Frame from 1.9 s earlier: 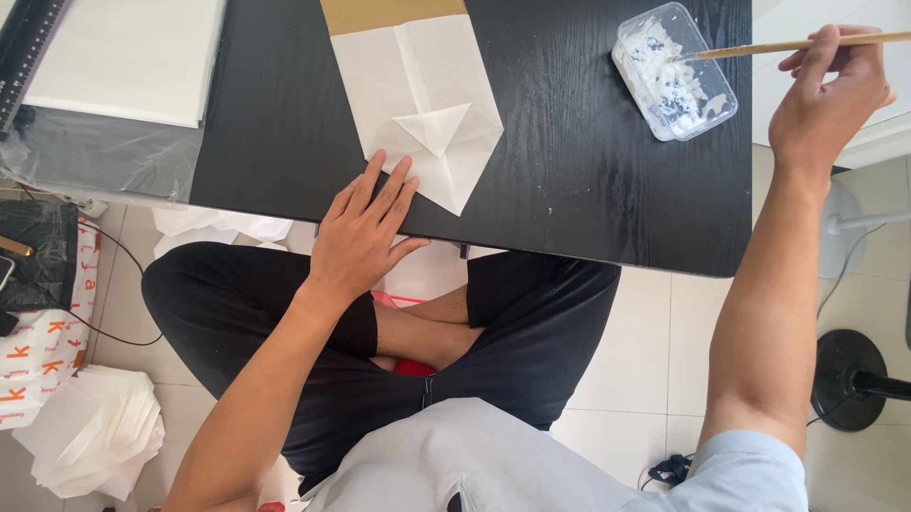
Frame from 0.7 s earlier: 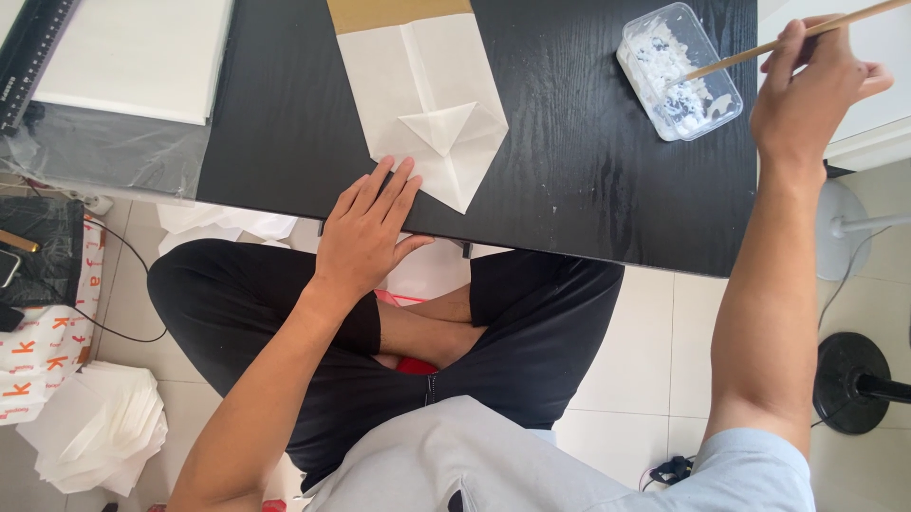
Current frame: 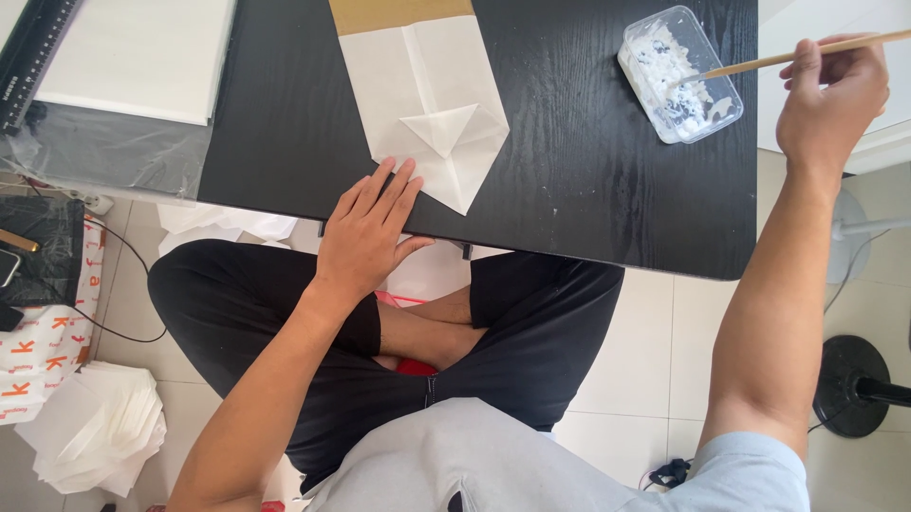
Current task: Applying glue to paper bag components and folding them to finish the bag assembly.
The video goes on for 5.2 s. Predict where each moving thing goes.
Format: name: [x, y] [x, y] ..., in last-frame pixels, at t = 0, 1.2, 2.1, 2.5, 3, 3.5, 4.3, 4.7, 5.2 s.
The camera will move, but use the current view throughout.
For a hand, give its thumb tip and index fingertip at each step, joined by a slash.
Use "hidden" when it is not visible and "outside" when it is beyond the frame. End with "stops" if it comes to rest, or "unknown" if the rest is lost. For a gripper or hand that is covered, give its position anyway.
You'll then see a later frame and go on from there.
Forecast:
white paper bag with brown band: [420, 78] [419, 78] [421, 78] [419, 77] [419, 78] [422, 75] [436, 59] stops
long wooden glue brush: [794, 55] [802, 31] [818, 29] [814, 30] [814, 36] [799, 87] [630, 173] [723, 159] [741, 171]
left hand: [435, 236]/[414, 174] [435, 234]/[416, 174] [435, 234]/[415, 175] [436, 233]/[415, 173] [437, 233]/[416, 174] [435, 233]/[416, 171] [436, 230]/[445, 163] stops
right hand: [811, 40]/[820, 46] [795, 10]/[797, 18] [813, 6]/[814, 11] [805, 5]/[807, 12] [805, 13]/[812, 17] [832, 87]/[809, 84] [635, 168]/[628, 168] [724, 159]/[727, 157] [731, 159]/[738, 160]

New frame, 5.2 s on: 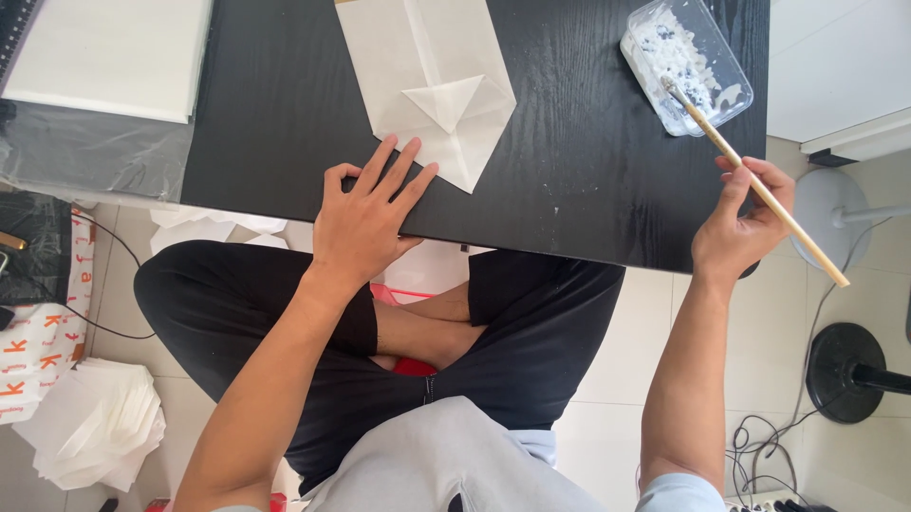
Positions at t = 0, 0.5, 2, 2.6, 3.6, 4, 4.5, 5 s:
long wooden glue brush: [749, 175] [758, 164] [629, 185] [630, 186] [651, 165] [662, 166] [656, 178] [668, 168]
right hand: [739, 162]/[746, 163] [766, 159]/[763, 166] [624, 175]/[613, 175] [622, 178]/[613, 176] [634, 163]/[634, 155] [633, 158]/[623, 154] [623, 167]/[613, 166] [628, 156]/[619, 154]

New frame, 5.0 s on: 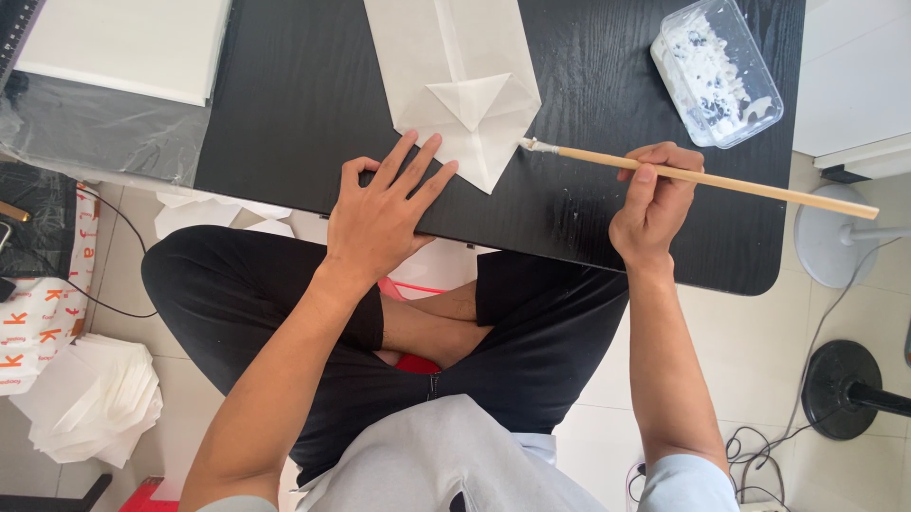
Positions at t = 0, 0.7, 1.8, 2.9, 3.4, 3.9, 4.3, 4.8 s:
white paper bag with brown band: [451, 47] [452, 47] [453, 48] [454, 50] [453, 51] [455, 50] [449, 55] [447, 69]
long wooden glue brush: [692, 176] [676, 173] [679, 159] [685, 152] [676, 162] [773, 161] [801, 164] [764, 176]
left hand: [437, 220]/[457, 162] [439, 220]/[455, 163] [439, 220]/[455, 165] [442, 223]/[455, 166] [439, 222]/[456, 165] [438, 219]/[455, 162] [435, 219]/[448, 161] [455, 234]/[449, 169]
right hand: [652, 162]/[641, 159] [615, 169]/[607, 166] [606, 158]/[603, 155] [619, 141]/[619, 138] [604, 154]/[604, 151] [776, 145]/[764, 138] [807, 152]/[792, 143] [729, 174]/[755, 151]

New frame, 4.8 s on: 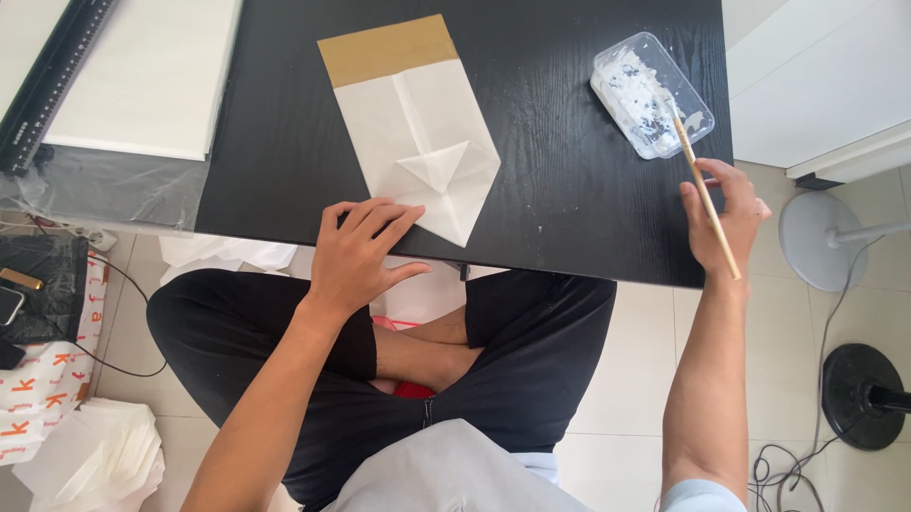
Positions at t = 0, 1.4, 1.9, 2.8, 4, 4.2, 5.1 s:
white paper bag with brown band: [408, 121] [412, 142] [410, 141] [402, 135] stops
long wooden glue brush: [702, 185] [727, 170] stops
left hand: [432, 263]/[419, 205] [426, 244]/[405, 228] [425, 241]/[409, 230] [413, 230]/[424, 218] [410, 226]/[422, 195] [408, 221]/[409, 196] [412, 248]/[411, 243]
right hand: [679, 186]/[697, 164] [579, 232]/[585, 208] [439, 241]/[441, 230] [433, 202]/[442, 205] [428, 256]/[459, 212] [433, 259]/[462, 218] [641, 203]/[676, 195]

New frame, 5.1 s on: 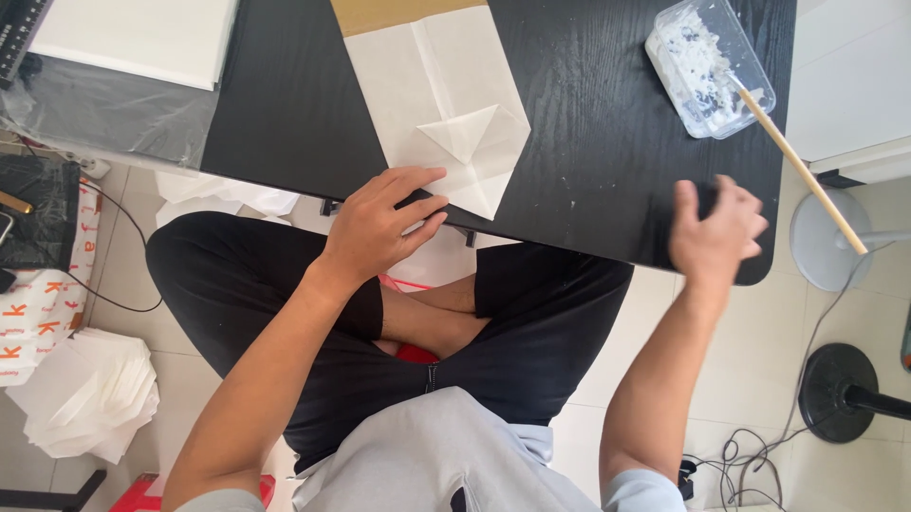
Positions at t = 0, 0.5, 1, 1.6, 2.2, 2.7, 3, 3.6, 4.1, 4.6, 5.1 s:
white paper bag with brown band: [436, 77] [435, 58] [432, 54] [437, 57] [437, 57] [437, 57] [436, 57] [437, 59] [434, 54] [431, 45] [439, 39]
long wooden glue brush: [793, 158] [860, 112] [856, 77] [883, 58] [866, 99] [879, 100] [880, 74] [873, 73] [862, 72] [734, 193] [639, 214]
left hand: [439, 209]/[439, 203] [470, 213]/[464, 175] [461, 195]/[463, 169] [464, 196]/[467, 179] [463, 193]/[466, 180] [462, 197]/[467, 181] [462, 196]/[467, 180] [463, 197]/[467, 182] [462, 195]/[470, 182] [517, 191]/[519, 160] [537, 189]/[529, 147]
right hand: [684, 186]/[721, 181] [825, 94]/[817, 87] [860, 64]/[843, 62] [892, 44]/[873, 48] [899, 85]/[872, 92] outside/[900, 91] [854, 61]/[843, 67] [873, 56]/[859, 57] [859, 57]/[852, 49] [747, 190]/[732, 183] [624, 198]/[620, 187]

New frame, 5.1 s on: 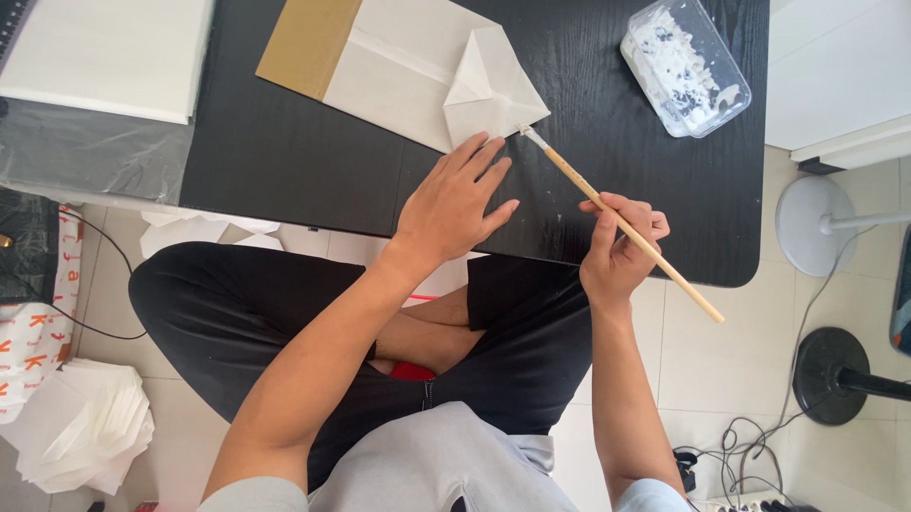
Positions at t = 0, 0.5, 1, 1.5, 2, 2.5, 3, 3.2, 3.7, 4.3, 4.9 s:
white paper bag with brown band: [407, 58] [405, 58] [406, 57] [407, 57] [409, 59] [411, 59] [420, 65] stops
long wooden glue brush: [619, 220] [614, 219] [610, 221] [611, 222] [610, 223] [618, 219] [782, 178] [757, 179] [716, 176] [723, 178] [827, 21]
left hand: [517, 201]/[507, 159] [517, 200]/[505, 156] [518, 201]/[506, 156] [518, 199]/[506, 155] [518, 200]/[507, 155] [513, 194]/[506, 159] [423, 203]/[422, 179] [422, 202]/[423, 182] [429, 204]/[424, 186] [428, 202]/[424, 184] [417, 199]/[420, 179]
right hand: [603, 206]/[599, 194] [599, 202]/[592, 192] [595, 205]/[588, 192] [597, 202]/[589, 191] [594, 202]/[588, 189] [617, 198]/[611, 186] [777, 171]/[762, 162] [766, 167]/[746, 159] [709, 157]/[707, 145] [716, 162]/[715, 147] [782, 27]/[774, 19]

